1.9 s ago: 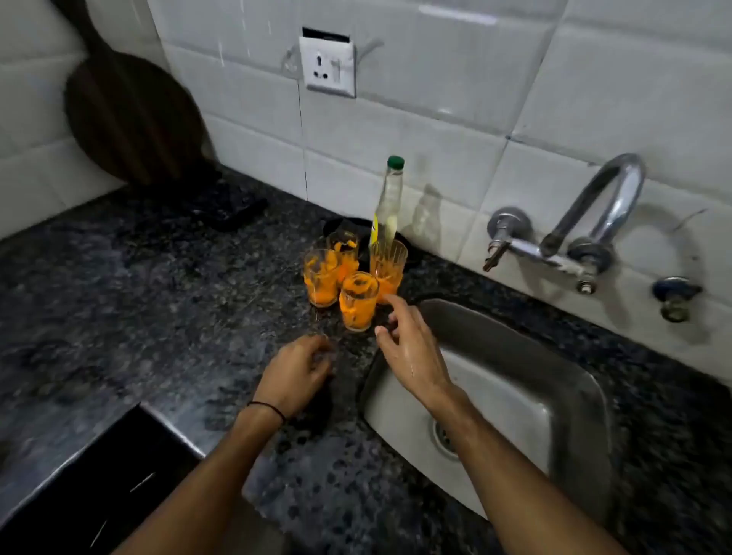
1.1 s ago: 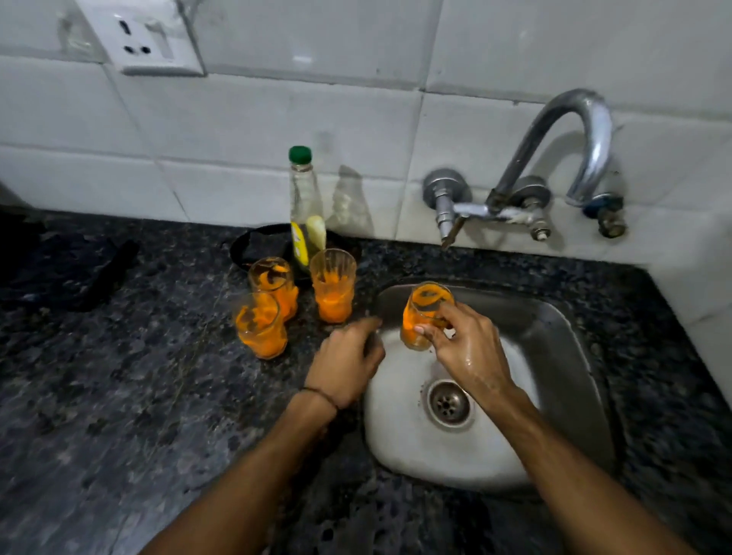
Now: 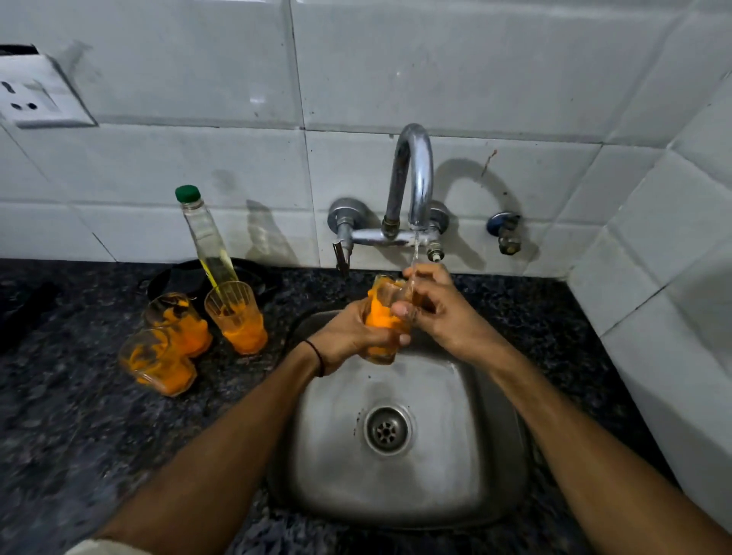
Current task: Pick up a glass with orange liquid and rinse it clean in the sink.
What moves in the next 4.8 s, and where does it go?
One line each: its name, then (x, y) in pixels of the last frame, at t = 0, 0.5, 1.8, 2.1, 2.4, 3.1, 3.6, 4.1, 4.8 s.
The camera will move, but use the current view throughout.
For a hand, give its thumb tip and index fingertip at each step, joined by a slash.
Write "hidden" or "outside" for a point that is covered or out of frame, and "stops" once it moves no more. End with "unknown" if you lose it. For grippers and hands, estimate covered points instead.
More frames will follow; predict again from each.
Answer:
clear drinking glass: (385, 319) (388, 341) (391, 324) (396, 314) (388, 322) (395, 325) (396, 327) (397, 330) (392, 334)
left hand: (406, 344)/(407, 312) (412, 358)/(408, 324) (411, 331)/(401, 302) (400, 310)/(396, 294) (401, 344)/(398, 310) (414, 351)/(408, 314) (394, 319)/(390, 308) (412, 346)/(408, 319) (398, 371)/(406, 327)
right hand: (389, 308)/(393, 303) (381, 316)/(386, 334) (412, 344)/(386, 327) (385, 314)/(374, 312) (433, 331)/(391, 332) (429, 352)/(407, 347) (378, 302)/(382, 330) (385, 353)/(393, 343) (417, 356)/(402, 356)

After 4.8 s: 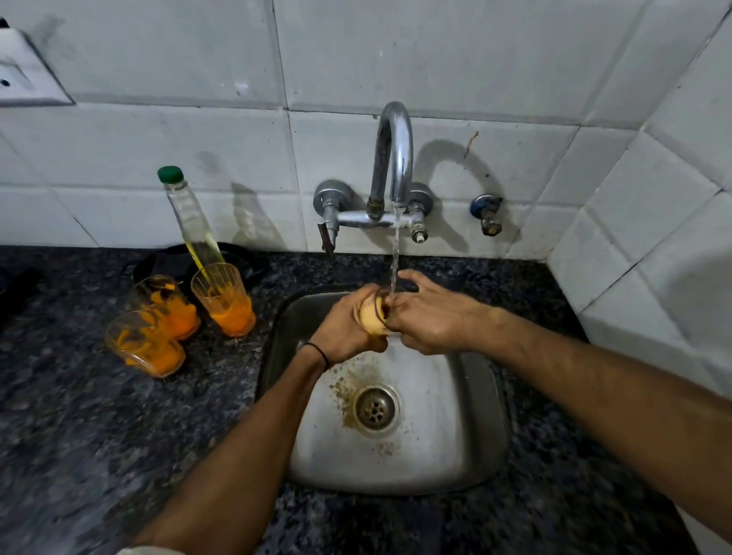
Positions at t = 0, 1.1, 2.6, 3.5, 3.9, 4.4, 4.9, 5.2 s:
clear drinking glass: (376, 311) (372, 350) (367, 328) (374, 320) (382, 333) (372, 313) (384, 315) (369, 331)
left hand: (383, 347)/(391, 305) (366, 341)/(366, 322) (387, 366)/(386, 341) (387, 342)/(374, 315) (386, 363)/(385, 325) (367, 319)/(368, 315) (373, 314)/(376, 313) (369, 360)/(372, 321)
right hand: (401, 331)/(387, 333) (380, 322)/(358, 326) (370, 339)/(370, 349) (386, 342)/(372, 347) (410, 351)/(383, 350) (371, 344)/(357, 322) (367, 308)/(360, 313) (417, 347)/(376, 338)

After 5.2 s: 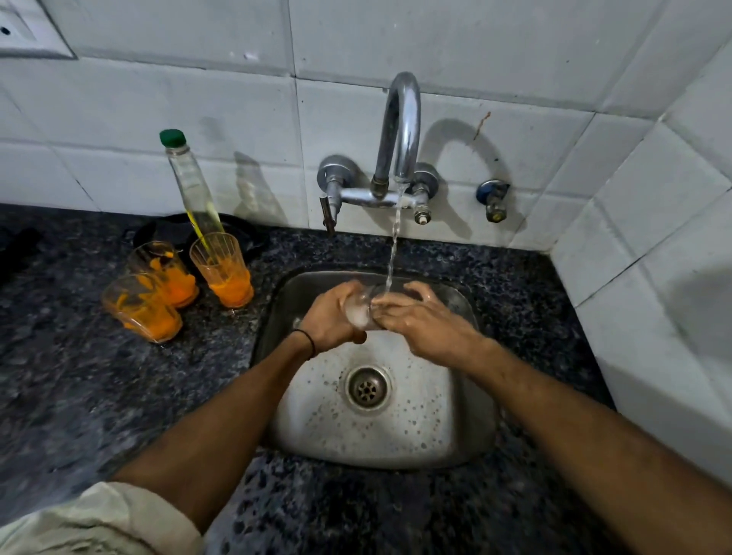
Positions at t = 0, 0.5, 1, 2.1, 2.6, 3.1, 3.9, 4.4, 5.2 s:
clear drinking glass: (366, 309) (366, 306) (370, 327) (364, 322) (365, 308) (366, 317) stops
left hand: (364, 338)/(369, 300) (381, 328)/(367, 296) (370, 302)/(373, 304) (356, 300)/(375, 305) (349, 295)/(365, 299) (356, 302)/(373, 305) (360, 299)/(375, 302) (352, 306)/(373, 310) (357, 300)/(377, 302)
right hand: (412, 328)/(372, 316) (373, 284)/(365, 297) (379, 297)/(367, 315) (348, 298)/(358, 319) (359, 324)/(345, 313) (361, 317)/(353, 316) (364, 328)/(352, 321) (369, 336)/(349, 327) (362, 312)/(357, 309)

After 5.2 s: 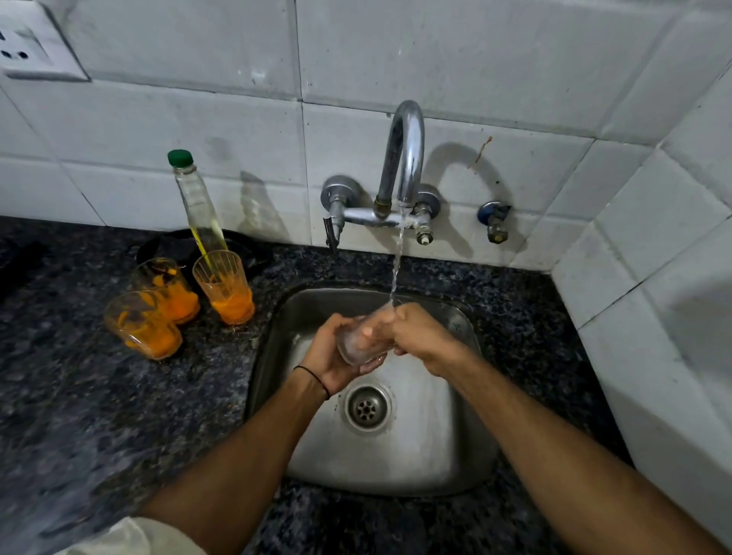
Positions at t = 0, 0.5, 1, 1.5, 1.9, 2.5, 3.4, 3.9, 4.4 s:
clear drinking glass: (365, 336) (381, 325) hidden hidden hidden (364, 351) (366, 349) (370, 336) (363, 330)
left hand: (358, 319)/(378, 322) (373, 327)/(383, 310) (404, 328)/(380, 301) (401, 323)/(393, 304) (395, 312)/(391, 297) (394, 331)/(373, 335) (370, 319)/(385, 347) (367, 311)/(389, 325) (356, 319)/(376, 327)
right hand: (363, 333)/(358, 330) (389, 330)/(387, 337) (372, 305)/(376, 324) (364, 302)/(370, 316) (374, 278)/(374, 314) (379, 322)/(366, 325) (359, 298)/(369, 320) (364, 334)/(366, 344) (363, 333)/(354, 328)

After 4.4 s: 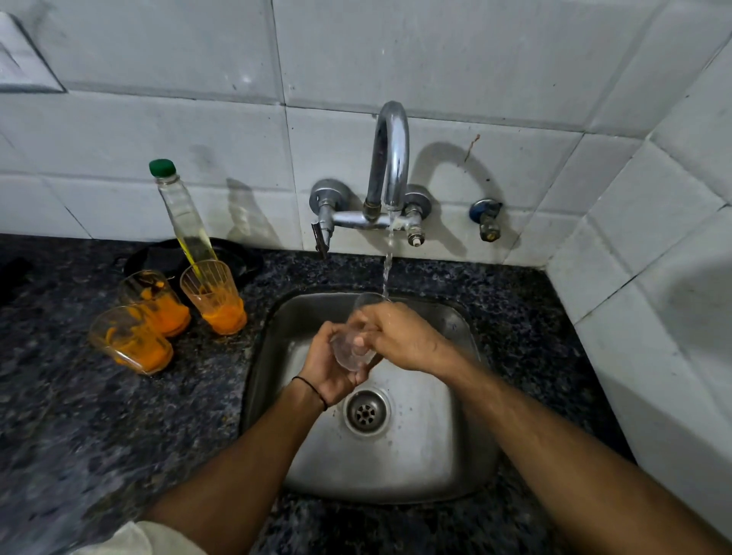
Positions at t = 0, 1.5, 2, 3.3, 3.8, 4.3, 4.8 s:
clear drinking glass: (357, 336) (354, 344) (377, 340) (370, 288) (378, 280) (378, 323) (306, 343)
left hand: (350, 324)/(370, 332) (350, 331)/(368, 339) (367, 297)/(367, 313) (331, 234)/(326, 222) (356, 257)/(373, 268) (395, 336)/(382, 287) (297, 309)/(294, 288)
right hand: (356, 340)/(347, 335) (367, 361)/(344, 364) (385, 322)/(373, 329) (350, 286)/(373, 295) (400, 246)/(393, 265) (405, 329)/(401, 320) (288, 355)/(297, 339)

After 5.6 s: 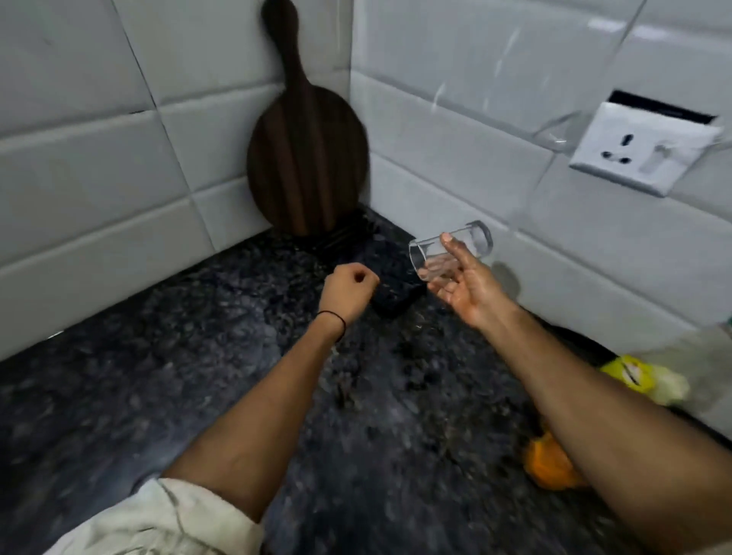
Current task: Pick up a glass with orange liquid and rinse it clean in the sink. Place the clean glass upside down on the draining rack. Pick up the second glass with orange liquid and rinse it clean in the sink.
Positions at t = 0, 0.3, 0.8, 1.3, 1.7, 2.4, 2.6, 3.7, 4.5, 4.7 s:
clear drinking glass: (451, 251) (399, 222) (391, 230) (391, 237) (391, 237) (391, 237) (391, 237) hidden hidden hidden
clear drinking glass: (554, 460) (554, 460) (554, 460) (554, 460) (554, 460) (556, 449) (552, 449) outside outside outside
left hand: (371, 278)/(380, 286) (363, 281)/(366, 276) (368, 287)/(369, 269) (373, 288)/(371, 272) (455, 370)/(457, 365) (522, 511)/(509, 460) (520, 512)/(512, 460) outside outside outside
right hand: (438, 240)/(428, 262) (381, 226)/(400, 226) (372, 244)/(394, 230) (401, 258)/(428, 231) (517, 356)/(525, 330) (583, 500)/(595, 452) (575, 480)/(583, 476) outside outside outside

